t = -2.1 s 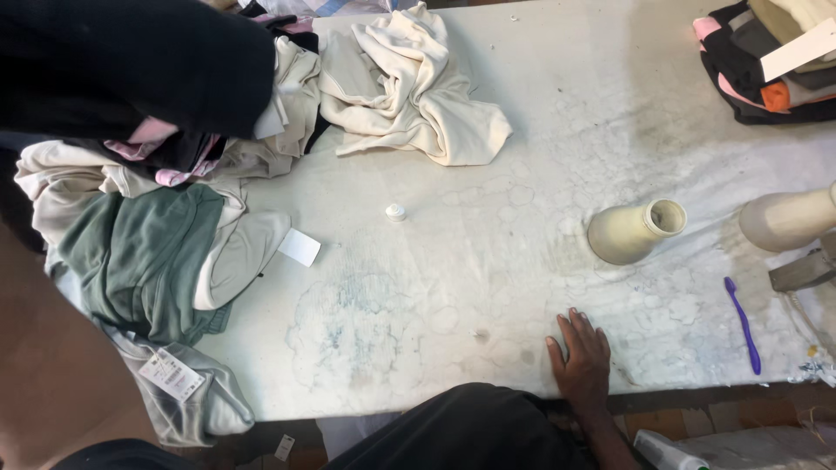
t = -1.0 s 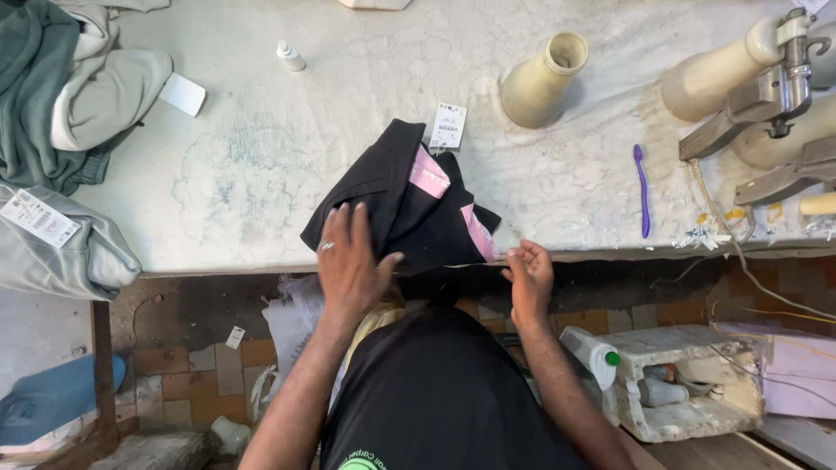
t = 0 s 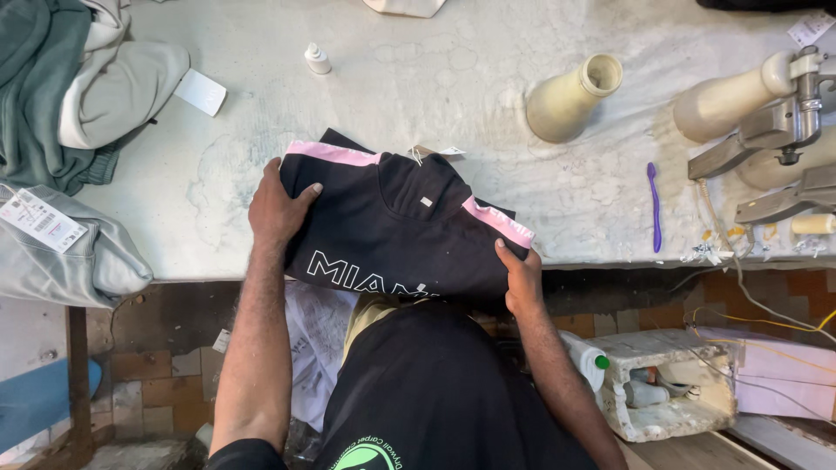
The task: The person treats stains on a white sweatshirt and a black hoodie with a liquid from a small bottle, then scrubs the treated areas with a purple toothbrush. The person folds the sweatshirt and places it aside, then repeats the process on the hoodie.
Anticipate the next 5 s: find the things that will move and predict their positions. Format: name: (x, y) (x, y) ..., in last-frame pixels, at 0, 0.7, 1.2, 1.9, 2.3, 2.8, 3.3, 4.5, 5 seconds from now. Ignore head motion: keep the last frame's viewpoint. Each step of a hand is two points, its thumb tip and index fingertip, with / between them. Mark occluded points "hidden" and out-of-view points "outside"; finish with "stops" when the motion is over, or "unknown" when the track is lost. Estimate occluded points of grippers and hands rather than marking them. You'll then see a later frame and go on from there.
black hoodie with pink stripes: (398, 228) (428, 228) stops
small white bottle: (316, 59) (316, 59) (316, 59) (316, 59) (316, 59) (316, 59) (316, 59) (417, 175) (416, 186)
small white sticker: (426, 201) (426, 201) (426, 201) (430, 177) (419, 184) hidden hidden hidden hidden
left hand: (318, 189)/(276, 164) (306, 217)/(270, 202) (423, 163)/(418, 142) (431, 200)/(431, 149) (431, 206)/(431, 151) (437, 235)/(439, 208) (325, 131)/(314, 120) (418, 187)/(413, 169) (413, 196)/(407, 181)
right hand: (499, 244)/(502, 236) (540, 190)/(577, 167) (438, 189)/(447, 171) (443, 193)/(454, 193) (441, 216)/(450, 216) (604, 264)/(614, 259) (581, 214)/(589, 212) (433, 202)/(453, 156) (427, 200)/(452, 151)

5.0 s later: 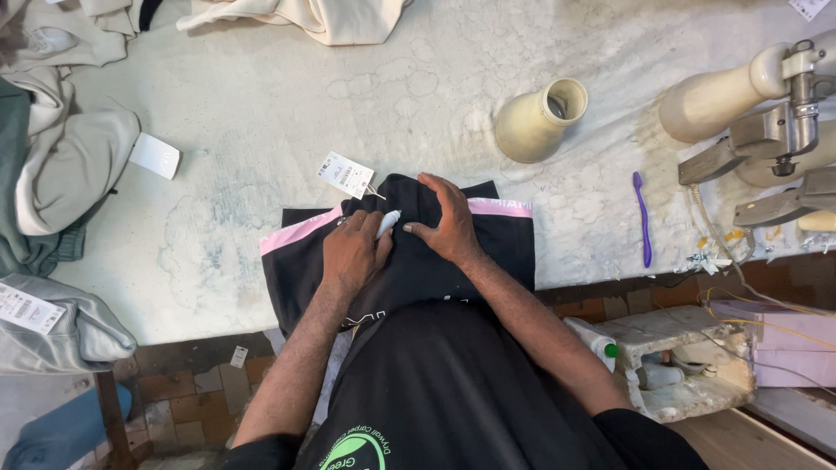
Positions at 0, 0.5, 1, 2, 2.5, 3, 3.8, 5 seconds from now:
small white bottle: (387, 223) (375, 210) (271, 191) (184, 192) stops
purple toothbrush: (643, 219) (643, 219) (643, 219) (348, 206) (365, 165) (378, 227) (386, 224) (374, 187)
left hand: (387, 230)/(379, 215) (378, 220)/(368, 210) (277, 192)/(265, 181) (347, 230)/(355, 217) (362, 178)/(351, 195) (363, 207)/(347, 219) (380, 216)/(360, 235) (366, 193)/(345, 213)
right hand: (404, 228)/(423, 177) (405, 229)/(421, 176) (633, 231)/(670, 218) (402, 244)/(405, 227) (405, 235)/(423, 180) (404, 237)/(423, 177) (405, 234)/(421, 174) (398, 229)/(429, 166)

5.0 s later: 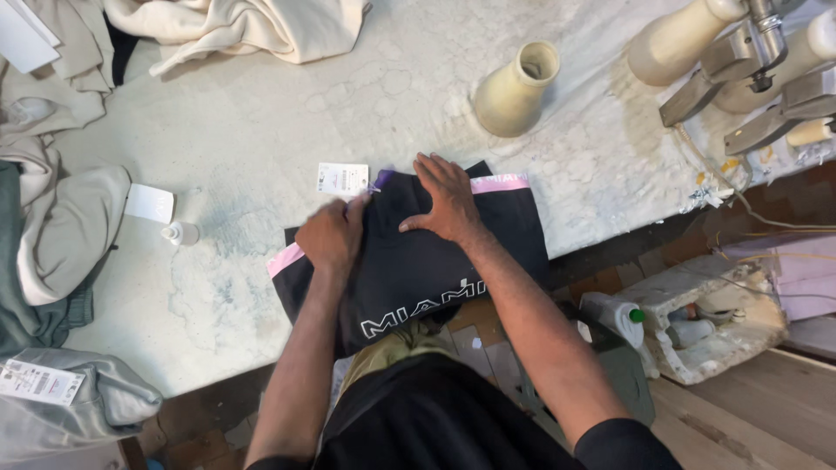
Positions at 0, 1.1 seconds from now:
purple toothbrush: (367, 193) (328, 120)
left hand: (361, 200)/(344, 223) (325, 163)/(321, 143)
right hand: (399, 230)/(416, 162) (404, 461)/(406, 453)

